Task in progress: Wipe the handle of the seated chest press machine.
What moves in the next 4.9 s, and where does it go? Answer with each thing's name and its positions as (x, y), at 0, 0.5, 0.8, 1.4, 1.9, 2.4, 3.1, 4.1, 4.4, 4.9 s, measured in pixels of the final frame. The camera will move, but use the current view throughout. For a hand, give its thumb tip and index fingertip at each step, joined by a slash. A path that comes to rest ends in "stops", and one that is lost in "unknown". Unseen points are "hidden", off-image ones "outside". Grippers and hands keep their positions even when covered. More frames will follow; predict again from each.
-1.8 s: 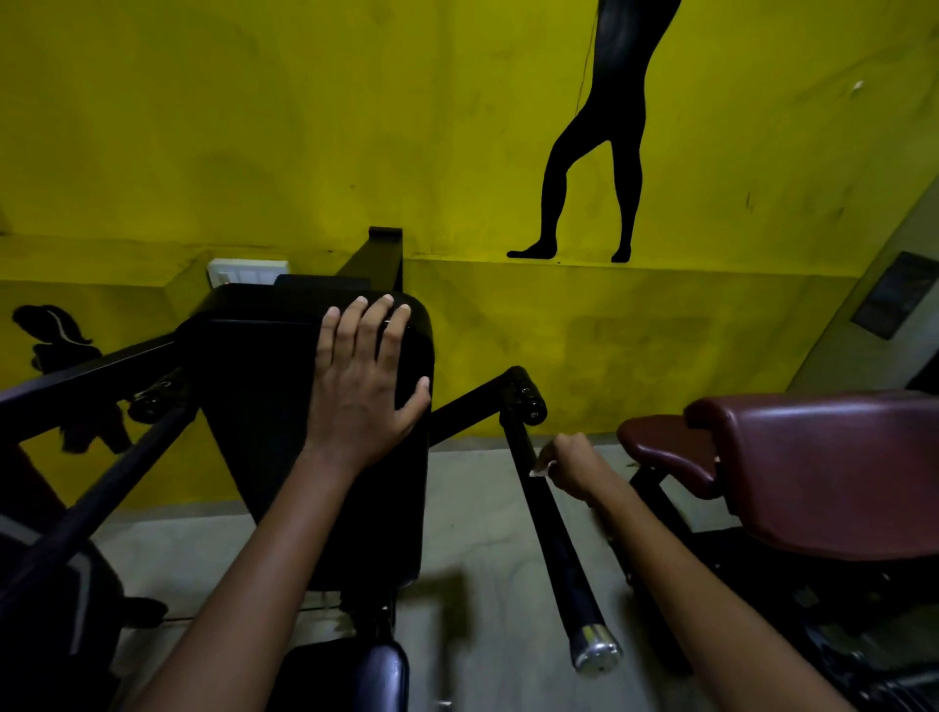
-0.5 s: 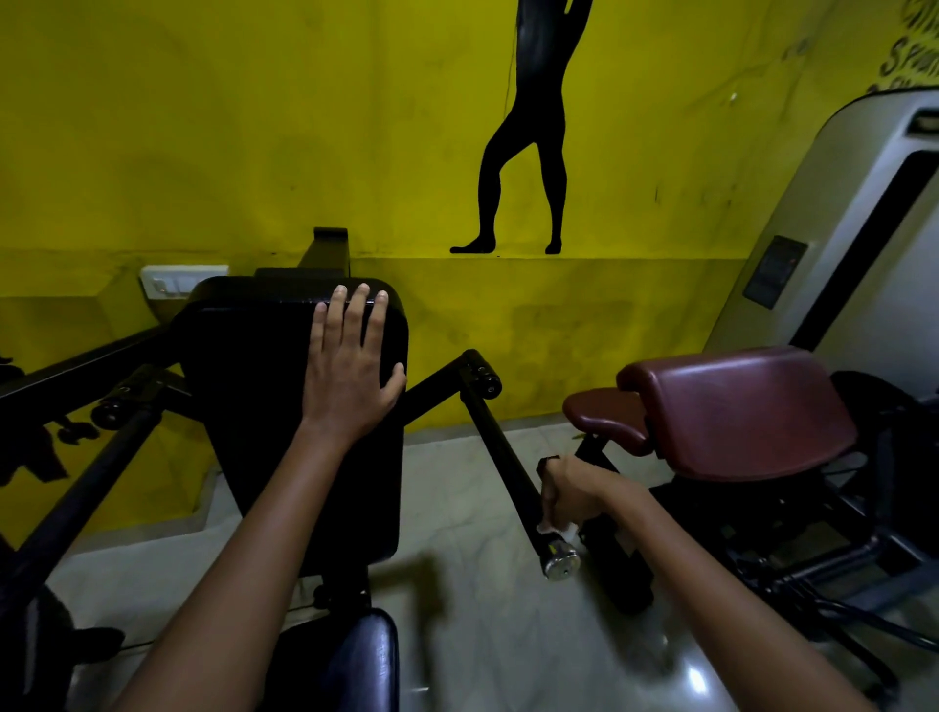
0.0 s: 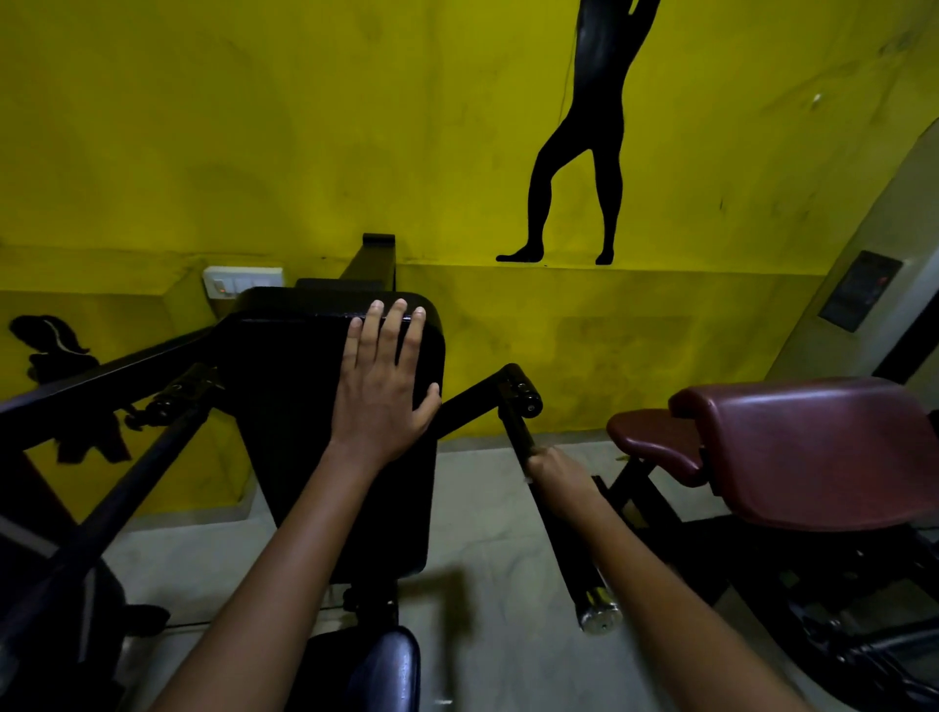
small white wipe: (553, 527) (530, 495) (545, 528) (588, 568) (540, 474) (563, 518) (572, 535) (558, 539) (554, 540) (556, 475)
right hand: (537, 478)/(536, 468) (542, 489)/(535, 486) (557, 519)/(548, 514) (597, 567)/(575, 559) (547, 481)/(546, 479) (572, 519)/(568, 513) (571, 523)/(556, 519) (546, 538)/(535, 536) (562, 541)/(558, 535) (552, 478)/(554, 481)

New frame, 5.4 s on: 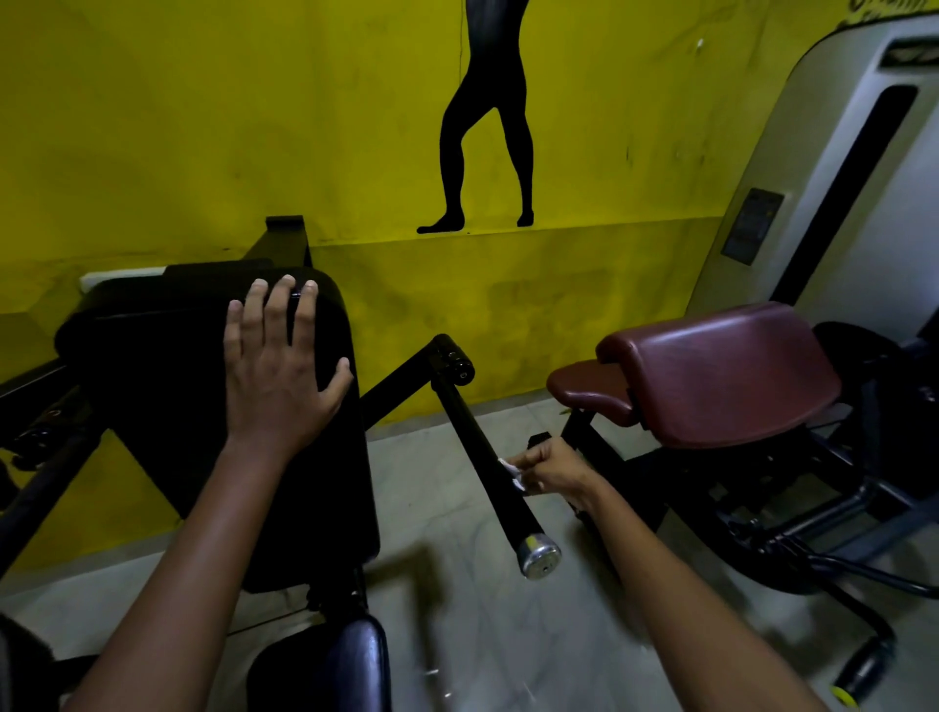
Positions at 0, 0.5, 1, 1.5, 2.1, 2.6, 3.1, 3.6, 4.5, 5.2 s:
small white wipe: (512, 473) (543, 516) (569, 535) (498, 447) (516, 481) (554, 512) (518, 494) (484, 476) hidden (467, 465)
right hand: (527, 485)/(511, 475) (557, 530)/(535, 511) (580, 531)/(558, 524) (493, 451)/(485, 448) (525, 498)/(513, 480) (562, 515)/(542, 498) (465, 455)/(454, 445) (470, 497)/(465, 482) (479, 493)/(467, 492) (475, 473)/(462, 473)

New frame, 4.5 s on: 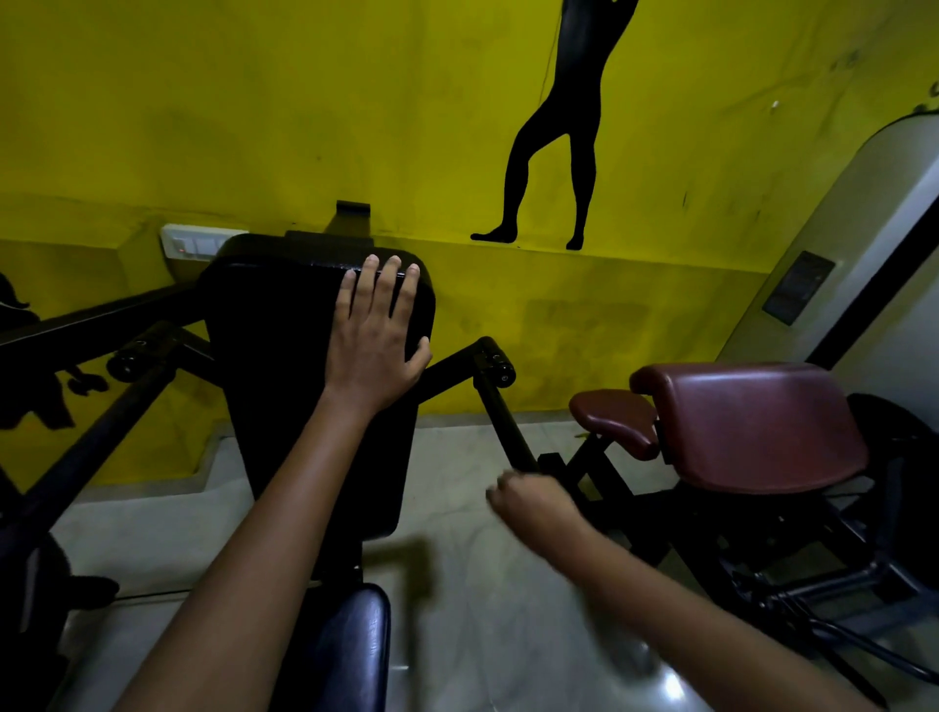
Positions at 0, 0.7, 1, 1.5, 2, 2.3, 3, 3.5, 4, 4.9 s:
small white wipe: hidden (502, 460) (516, 489) (533, 453) (557, 492) (516, 490) (577, 505) (511, 423) (260, 500) (94, 413)
left hand: (421, 338)/(406, 265) (422, 333)/(405, 266) (423, 335)/(405, 265) (424, 337)/(404, 267) (425, 337)/(406, 265) (425, 340)/(407, 268) (428, 339)/(410, 265) (426, 473)/(392, 419) (34, 645)/outside outside
right hand: (521, 483)/(508, 481) (508, 469)/(497, 467) (516, 497)/(510, 495) (535, 467)/(527, 454) (550, 489)/(548, 468) (534, 493)/(515, 493) (578, 495)/(574, 502) (514, 427)/(508, 422) (265, 498)/(245, 478) (96, 414)/(91, 408)

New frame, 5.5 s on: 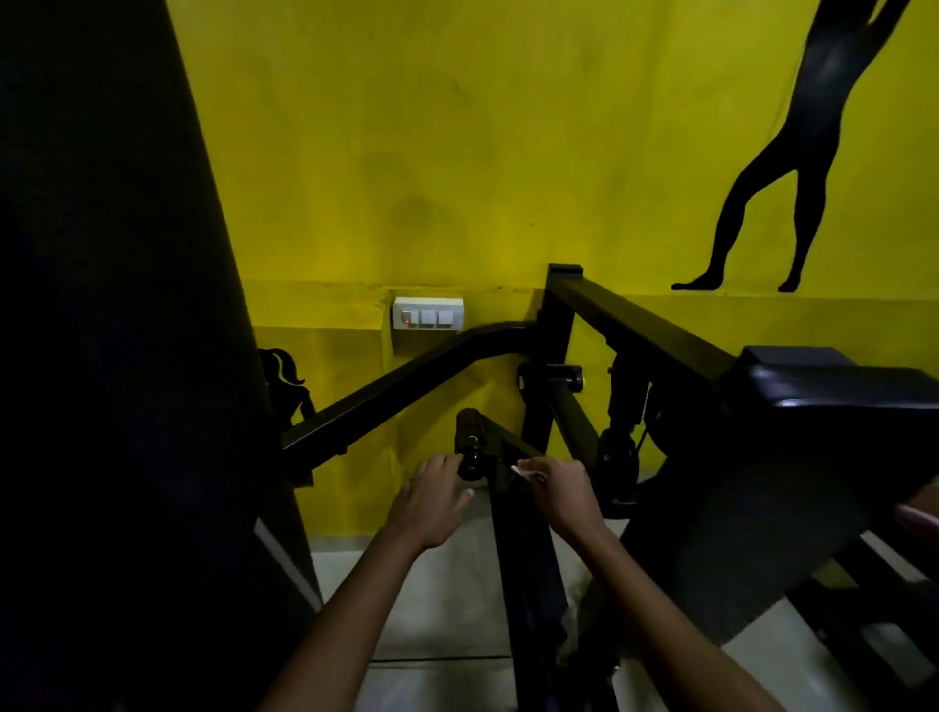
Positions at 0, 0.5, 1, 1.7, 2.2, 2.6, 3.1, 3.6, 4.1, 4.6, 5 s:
small white wipe: (522, 473) (494, 464) (495, 481) (496, 491) (501, 515) (504, 540) (509, 574) (515, 618) (523, 670) outside outside
left hand: (469, 481)/(460, 451) (484, 459)/(489, 436) (484, 459)/(498, 440) (494, 465)/(503, 449) (500, 486)/(501, 462) (502, 508)/(502, 480) (506, 535)/(503, 503) (511, 560)/(506, 523) (516, 589)/(510, 548) (517, 607)/(512, 566) (520, 609)/(514, 566)
right hand: (527, 471)/(518, 461) (502, 480)/(493, 464) (504, 486)/(495, 483) (506, 508)/(495, 484) (512, 539)/(502, 510) (518, 562)/(507, 530) (526, 601)/(511, 568) (527, 642)/(517, 616) (536, 704)/(526, 686) outside outside

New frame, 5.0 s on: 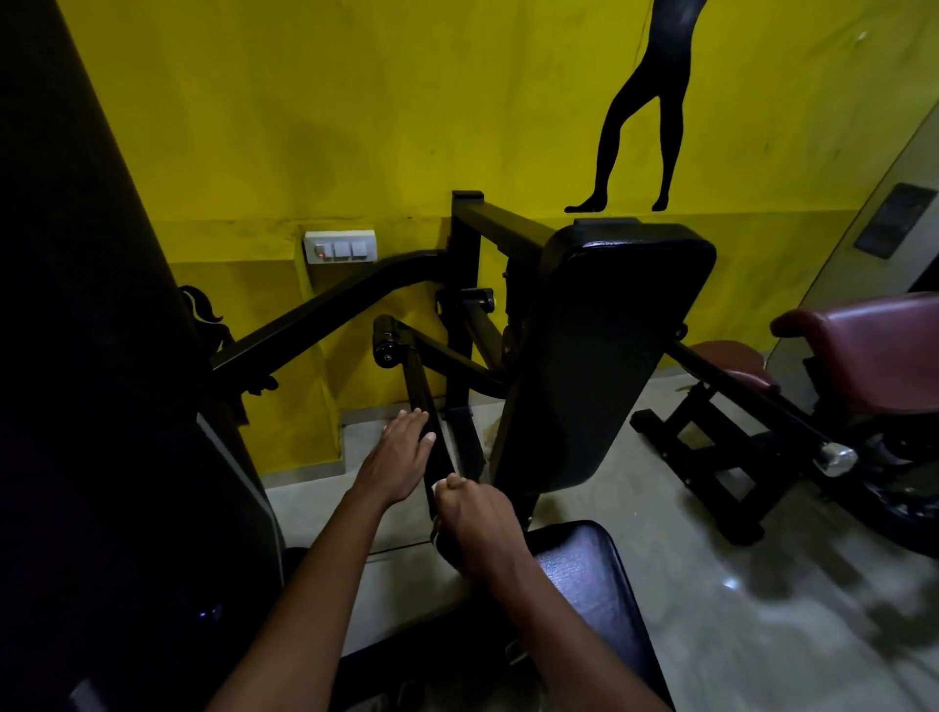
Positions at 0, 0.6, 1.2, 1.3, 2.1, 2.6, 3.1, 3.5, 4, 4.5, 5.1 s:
small white wipe: (437, 486) (440, 423) (415, 343) (411, 345) (411, 381) (425, 427) (429, 452) (433, 469) (437, 407) (440, 367) (421, 357)
left hand: (427, 433)/(423, 411) (419, 402)/(414, 383) (399, 340)/(404, 327) (402, 343)/(406, 330) (412, 360)/(419, 353) (424, 398)/(423, 379) (429, 422)/(427, 399) (430, 427)/(427, 403) (434, 415)/(431, 398) (416, 368)/(414, 351) (414, 352)/(415, 338)
right hand: (452, 522)/(449, 518) (452, 426)/(448, 422) (416, 344)/(419, 348) (413, 348)/(412, 349) (418, 395)/(409, 386) (429, 443)/(423, 440) (436, 465)/(430, 461) (441, 490)/(441, 491) (438, 466)/(452, 471) (441, 364)/(442, 364) (425, 363)/(424, 355)

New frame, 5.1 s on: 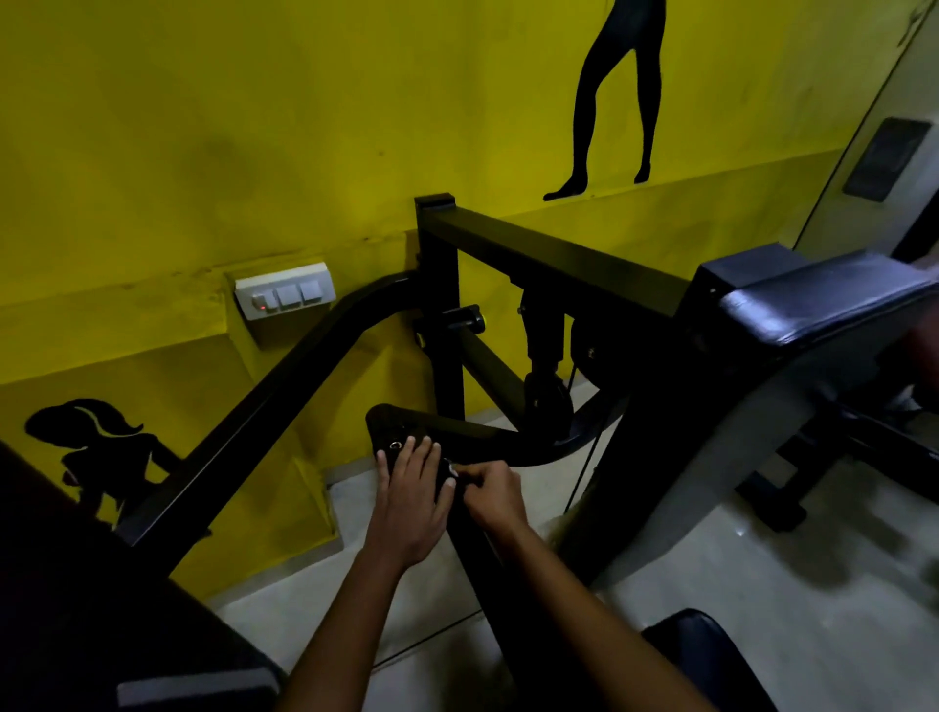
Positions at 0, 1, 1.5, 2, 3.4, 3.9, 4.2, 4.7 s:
small white wipe: (453, 471) (576, 703) outside outside (447, 469) (480, 523) (507, 575) (572, 694)
left hand: (449, 480)/(436, 441) (540, 672)/(510, 605) outside/(530, 651) outside/(534, 655) (447, 507)/(434, 468) (466, 532)/(447, 494) (480, 562)/(460, 520) (513, 628)/(487, 578)
right hand: (462, 483)/(455, 466) outside/(572, 686) outside outside (461, 483)/(450, 461) (484, 539)/(480, 518) (520, 598)/(504, 567) outside/(564, 669)

